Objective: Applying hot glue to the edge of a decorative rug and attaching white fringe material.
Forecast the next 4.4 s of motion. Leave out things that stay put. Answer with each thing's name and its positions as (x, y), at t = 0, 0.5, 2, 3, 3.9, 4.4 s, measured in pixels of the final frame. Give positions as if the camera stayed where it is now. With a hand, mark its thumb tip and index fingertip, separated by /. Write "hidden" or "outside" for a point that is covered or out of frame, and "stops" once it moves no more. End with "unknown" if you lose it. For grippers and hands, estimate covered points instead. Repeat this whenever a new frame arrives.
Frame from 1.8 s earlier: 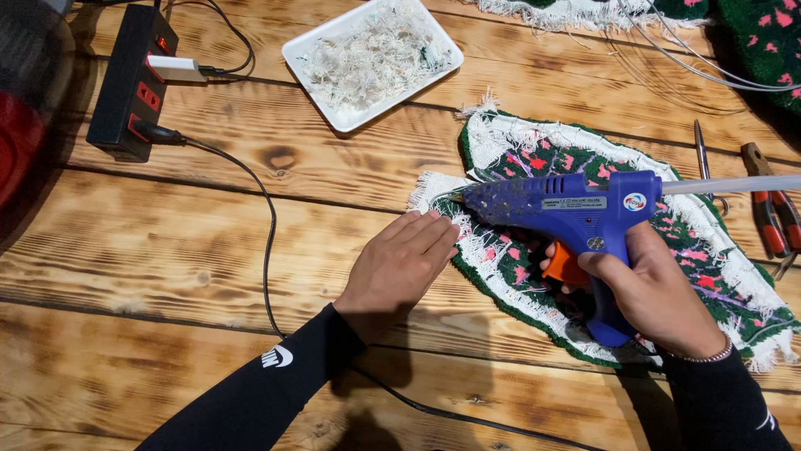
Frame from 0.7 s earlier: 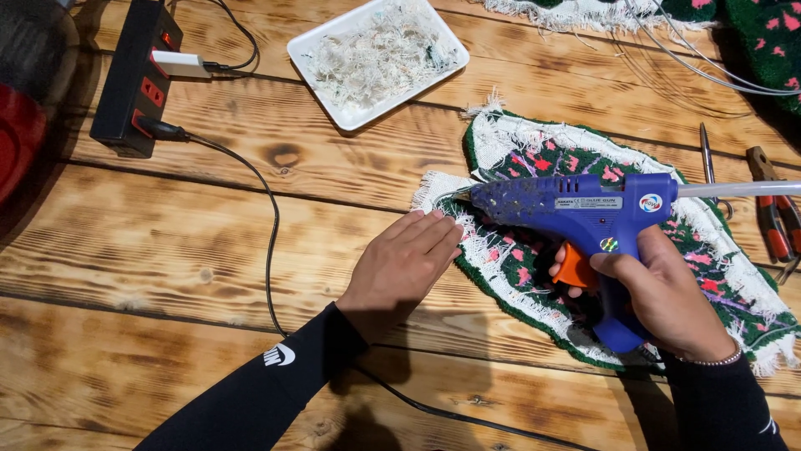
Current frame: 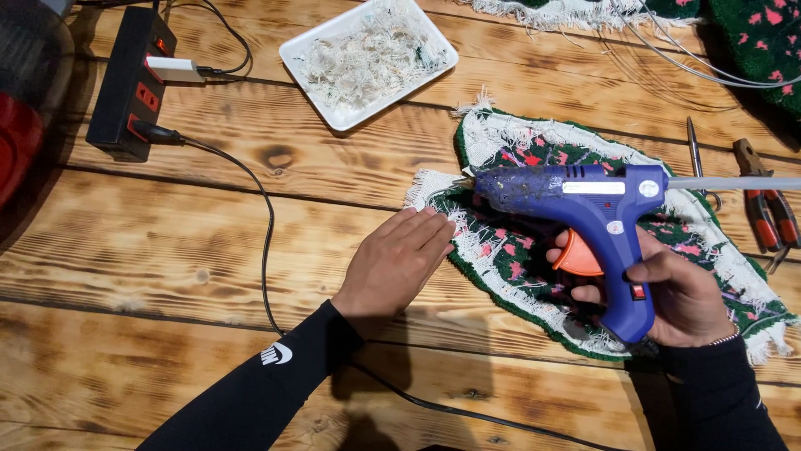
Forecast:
blue hot glue gun: (598, 210) (581, 213) (567, 220) (576, 221) (591, 215) (597, 214)
left hand: (449, 251)/(448, 227) (449, 252)/(449, 228) (450, 253)/(448, 230) (448, 252)/(447, 229) (427, 175)/(410, 183) (441, 174)/(428, 172)
right hand: (634, 269)/(574, 225) (589, 224)/(561, 218) (575, 237)/(561, 219) (582, 238)/(571, 213) (599, 226)/(565, 228) (615, 224)/(570, 231)

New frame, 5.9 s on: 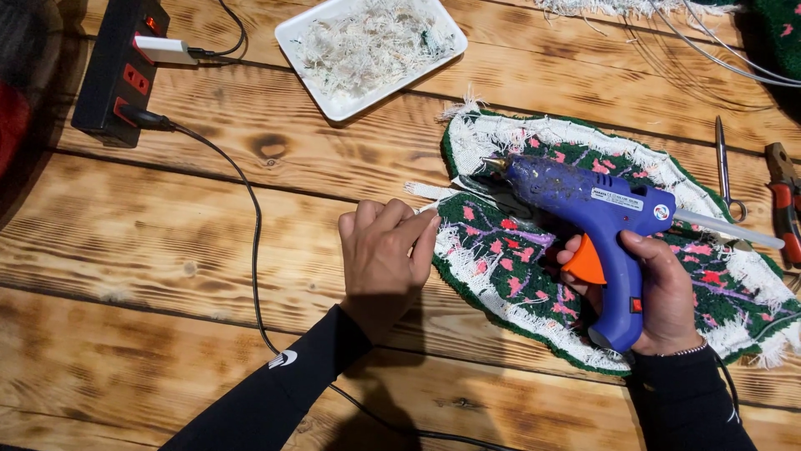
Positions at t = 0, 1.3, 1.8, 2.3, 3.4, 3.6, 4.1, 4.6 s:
blue hot glue gun: (607, 219) (602, 222) (615, 226) (606, 226) (595, 225) (591, 225) stops
left hand: (437, 225)/(436, 212) (434, 230)/(422, 200) (416, 188)/(420, 169) (436, 190)/(439, 177) (447, 184)/(437, 188) (446, 183)/(444, 186) (447, 180)/(435, 192) (447, 175)/(429, 180)
right hand: (630, 232)/(578, 235) (624, 235)/(573, 236) (634, 240)/(581, 250) (620, 244)/(570, 252) (600, 242)/(564, 249) (595, 241)/(563, 247) (589, 238)/(557, 244) (586, 240)/(558, 249)

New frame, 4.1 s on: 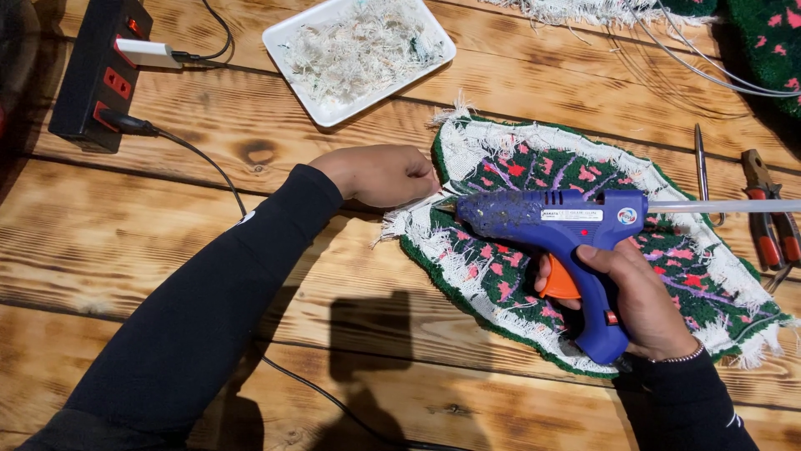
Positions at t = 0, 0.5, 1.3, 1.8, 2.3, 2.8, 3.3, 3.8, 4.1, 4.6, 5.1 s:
blue hot glue gun: (576, 233) (574, 234) (584, 236) (586, 238) (604, 233) (598, 235) (610, 230) (605, 230) (607, 231) stops
left hand: (437, 188)/(424, 199) (437, 184)/(418, 189) (432, 188)/(419, 184) (434, 185)/(411, 188) (427, 191)/(417, 192) (418, 188)/(406, 198) (421, 206)/(418, 206) (455, 246)/(452, 232) (459, 247)/(449, 230) (441, 249)/(441, 235) (468, 260)/(447, 235)
right hand: (579, 247)/(547, 253) (576, 250)/(548, 258) (587, 252)/(561, 254) (587, 255)/(556, 261) (624, 277)/(572, 243) (624, 329)/(569, 251) (645, 245)/(592, 245) (636, 248)/(588, 247) (641, 249)/(593, 249) stops

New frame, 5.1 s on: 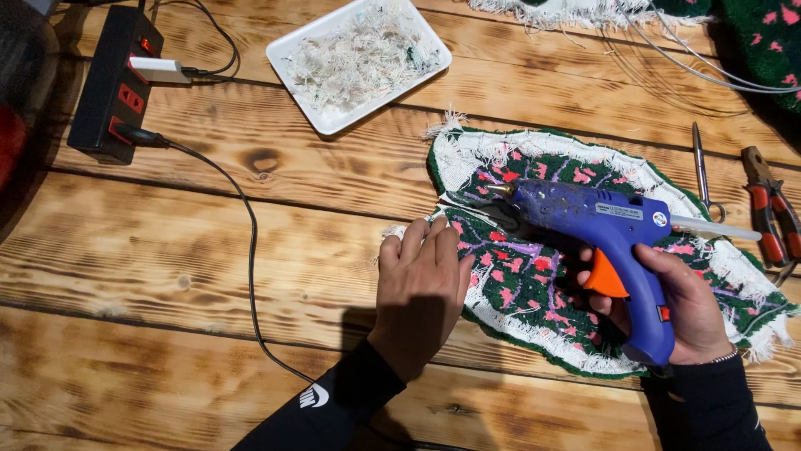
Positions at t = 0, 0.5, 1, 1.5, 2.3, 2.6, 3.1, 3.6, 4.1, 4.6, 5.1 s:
blue hot glue gun: (613, 229) (638, 237) (626, 237) (619, 222) (599, 231) (610, 234) (648, 256) (648, 263) (662, 267) (658, 263) (654, 260)
left hand: (472, 257)/(450, 234) (476, 270)/(448, 245) (476, 269)/(461, 256) (447, 224)/(434, 197) (414, 177)/(415, 160) (414, 182)/(414, 171) (419, 182)/(418, 182) (421, 182)/(421, 182) (421, 184)/(422, 184) stops
right hand: (644, 245)/(594, 242) (676, 258)/(619, 248) (659, 259)/(606, 253) (657, 251)/(600, 234) (625, 259)/(590, 249) (630, 263)/(589, 257) (665, 284)/(625, 275) (664, 289)/(628, 275) (668, 304)/(643, 275) (660, 305)/(649, 268) (659, 298)/(657, 266)

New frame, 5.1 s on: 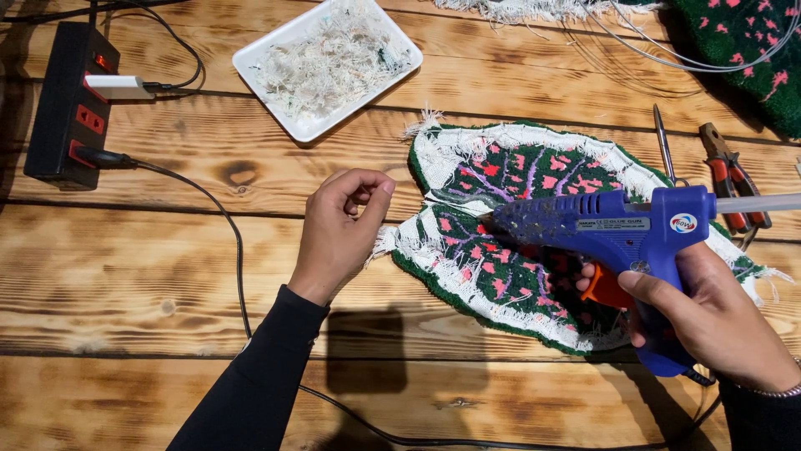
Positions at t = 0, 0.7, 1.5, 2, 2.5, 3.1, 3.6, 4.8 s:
blue hot glue gun: (621, 242) (617, 242) (615, 243) (607, 244) (602, 246) (598, 245) (592, 241) (607, 248)
left hand: (392, 186)/(391, 190) (393, 189)/(388, 194) (393, 188)/(388, 193) (393, 190)/(390, 195) (393, 191)/(390, 195) (394, 192)/(389, 197) (394, 194)/(391, 197) (449, 251)/(428, 217)
right hand: (628, 278)/(623, 248) (621, 282)/(620, 248) (623, 279)/(620, 248) (615, 281)/(611, 250) (608, 282)/(606, 250) (602, 281)/(603, 252) (598, 279)/(597, 234) (613, 286)/(612, 254)

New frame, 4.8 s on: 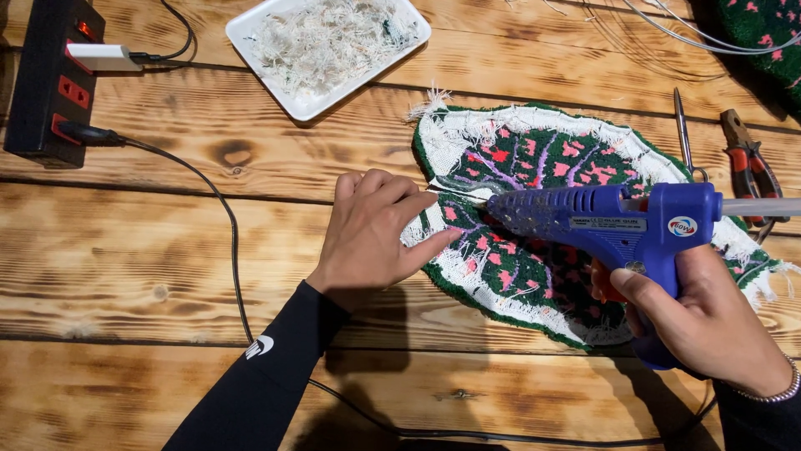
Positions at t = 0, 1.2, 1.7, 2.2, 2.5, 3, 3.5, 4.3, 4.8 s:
blue hot glue gun: (616, 238) (623, 239) (612, 235) (615, 231) (612, 229) (619, 230) (623, 235) (628, 242) (628, 251)
left hand: (454, 239)/(432, 202) (440, 230)/(427, 204) stops
right hand: (621, 277)/(621, 244) (628, 276)/(633, 226) (619, 273)/(619, 228) (619, 269)/(611, 229) (616, 265)/(605, 233) (624, 270)/(618, 231) (628, 274)/(621, 239) (632, 278)/(626, 237) (623, 284)/(610, 257)

